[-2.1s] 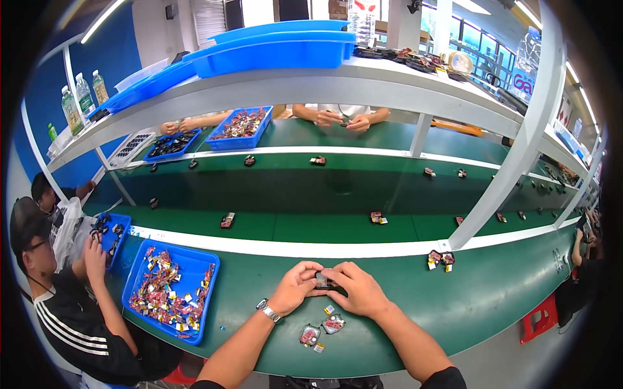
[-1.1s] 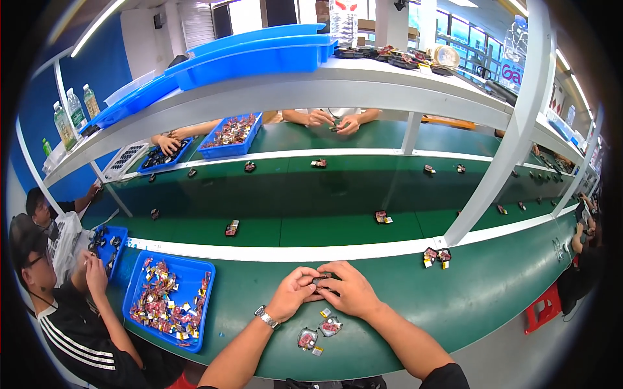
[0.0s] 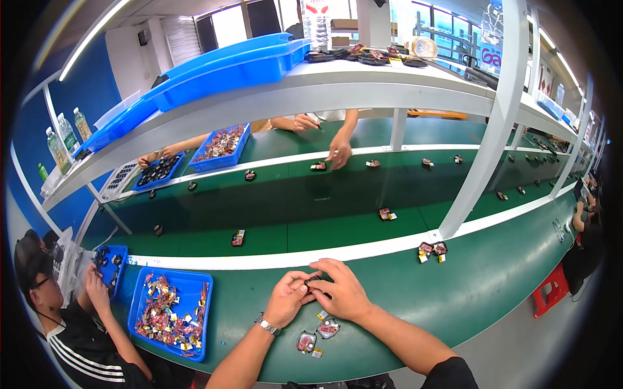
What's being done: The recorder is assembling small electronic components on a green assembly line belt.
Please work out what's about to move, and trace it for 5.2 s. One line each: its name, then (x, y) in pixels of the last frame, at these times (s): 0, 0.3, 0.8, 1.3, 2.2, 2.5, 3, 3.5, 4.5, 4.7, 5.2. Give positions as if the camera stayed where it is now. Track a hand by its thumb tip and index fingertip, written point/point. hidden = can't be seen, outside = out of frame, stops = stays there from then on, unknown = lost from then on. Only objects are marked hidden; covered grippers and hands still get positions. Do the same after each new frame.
small black casing with red circuit board: (311, 283) (318, 280) (317, 280) (319, 278) (326, 275) (310, 276) (293, 284) (283, 288) (312, 247) (327, 241) (370, 225)
small black casing with red circuit board: (238, 239) (238, 239) (238, 239) (238, 239) (238, 239) (238, 239) (238, 239) (238, 239) (238, 239) (238, 239) (265, 269)
left hand: (305, 285)/(305, 277) (305, 286)/(306, 277) (304, 286)/(306, 277) (305, 286)/(305, 276) (306, 288)/(305, 278) (305, 285)/(305, 275) (309, 285)/(309, 274) (310, 285)/(311, 275) (300, 274)/(297, 258) (289, 270)/(291, 265) (279, 267)/(285, 265)
right hand: (316, 292)/(312, 285) (317, 291)/(313, 285) (316, 291)/(312, 284) (315, 290)/(314, 284) (315, 291)/(310, 286) (315, 287)/(314, 281) (318, 287)/(315, 282) (320, 287)/(316, 281) (330, 242)/(331, 231) (324, 233)/(332, 221) (306, 262)/(311, 250)

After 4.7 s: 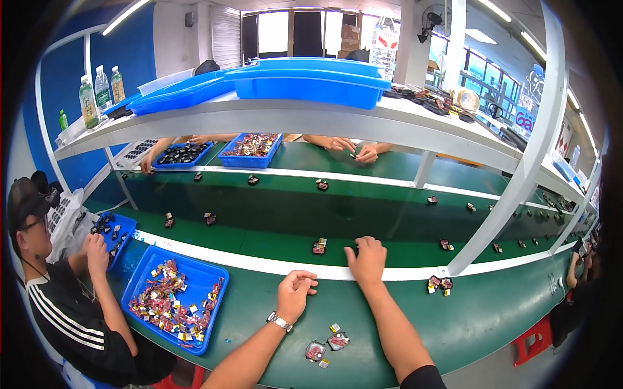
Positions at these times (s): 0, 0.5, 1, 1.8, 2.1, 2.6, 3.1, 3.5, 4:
small black casing with red circuit board: (380, 258) (427, 248) stops
small black casing with red circuit board: (319, 247) (324, 271) (337, 298) (338, 295) (336, 296) (334, 297) (332, 297) stops
left hand: (308, 280)/(311, 276) (300, 276)/(305, 275) (321, 294)/(330, 284) (322, 297)/(329, 285) (325, 303)/(331, 288) (321, 295)/(328, 288) stops
right hand: (346, 252)/(357, 242) (326, 276)/(334, 265) (335, 303)/(334, 295) (335, 304)/(336, 299) (333, 302)/(334, 299) (331, 303)/(330, 298) stops

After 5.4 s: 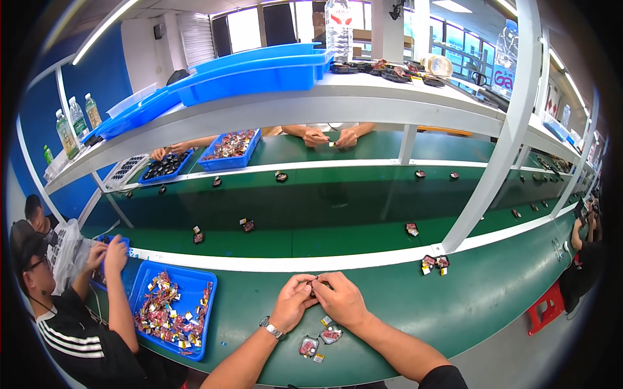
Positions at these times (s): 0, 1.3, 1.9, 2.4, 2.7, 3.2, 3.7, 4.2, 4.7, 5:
small black casing with red circuit board: (314, 286) (365, 235) stops
small black casing with red circuit board: (248, 226) (248, 226) (296, 288) (315, 293) stops
left hand: (309, 288)/(312, 278) (284, 267)/(285, 264) (292, 270)/(307, 275) (307, 287)/(316, 280) (308, 288)/(316, 281) (311, 296)/(317, 282) (308, 292)/(316, 282) stops
right hand: (318, 290)/(317, 285) (273, 236)/(287, 219) (314, 290)/(309, 264) (324, 298)/(318, 290) (321, 301)/(318, 295) (318, 302)/(317, 298) (318, 297)/(314, 291) stops

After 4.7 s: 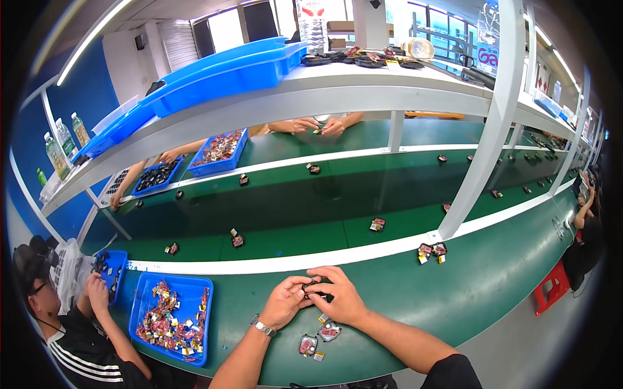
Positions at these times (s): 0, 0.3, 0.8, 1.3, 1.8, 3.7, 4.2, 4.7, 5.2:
small black casing with red circuit board: (311, 289) (309, 288) (311, 288) (307, 286) (307, 286) (342, 226) stops
small black casing with red circuit board: (237, 240) (237, 240) (237, 240) (237, 240) (237, 240) (237, 240) (316, 277) (308, 287) (313, 290)
left hand: (303, 290)/(309, 280) (302, 290)/(307, 281) (304, 290)/(309, 282) (303, 286)/(308, 276) (305, 286)/(310, 276) (289, 275)/(291, 270) (286, 273)/(300, 274) (297, 282)/(303, 272) (303, 294)/(308, 280)
right hand: (313, 295)/(308, 289) (311, 297)/(306, 290) (313, 296)/(307, 289) (316, 290)/(311, 285) (317, 291)/(312, 283) (285, 244)/(301, 229) (319, 289)/(316, 268) (314, 297)/(306, 284) (313, 297)/(312, 291)

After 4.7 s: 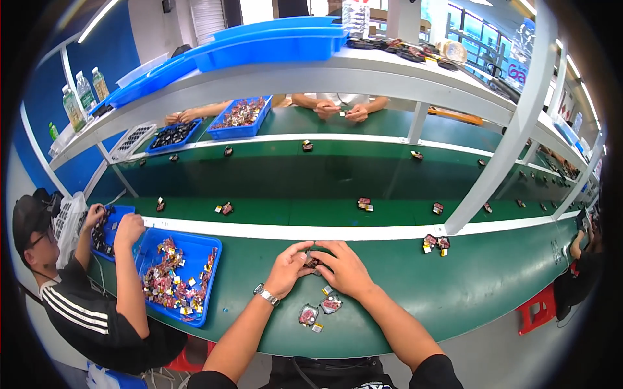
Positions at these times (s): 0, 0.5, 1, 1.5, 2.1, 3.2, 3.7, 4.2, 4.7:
small black casing with red circuit board: (312, 261) (315, 256) (325, 257) (317, 254) (317, 253) (313, 253) (313, 254) (319, 253) (324, 252)
left hand: (305, 253)/(312, 244) (310, 266)/(316, 253) (314, 267)/(320, 256) (309, 261)/(316, 254) (312, 262)/(317, 255) (308, 261)/(313, 251) (310, 261)/(315, 252) stops
right hand: (320, 270)/(315, 256) (320, 269)/(319, 263) (322, 273)/(321, 268) (320, 270)/(318, 263) (321, 269)/(317, 262) (323, 267)/(318, 258) (325, 266)/(322, 259) stops

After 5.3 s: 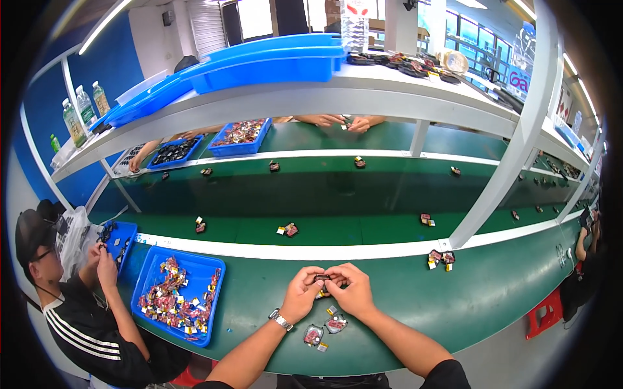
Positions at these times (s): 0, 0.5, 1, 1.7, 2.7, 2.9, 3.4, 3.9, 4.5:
small black casing with red circuit board: (322, 280) (342, 256) (361, 231) stops
small black casing with red circuit board: (290, 230) (290, 230) (306, 263) (310, 281) (312, 283) (313, 283) (317, 283) (321, 281) (329, 278)
left hand: (321, 282)/(322, 271) (297, 267)/(299, 260) (285, 256)/(289, 256) (313, 277)/(320, 266) (318, 285)/(325, 270) (318, 284)/(325, 271) (316, 280)/(324, 270) (317, 279)/(325, 270) (312, 277)/(317, 269)
right hand: (328, 280)/(327, 272) (344, 221)/(350, 209) (309, 262)/(313, 239) (332, 288)/(324, 279) (327, 288)/(327, 284) (326, 288)/(325, 283) (324, 287)/(321, 280) (325, 285)/(321, 278) (321, 285)/(317, 276)

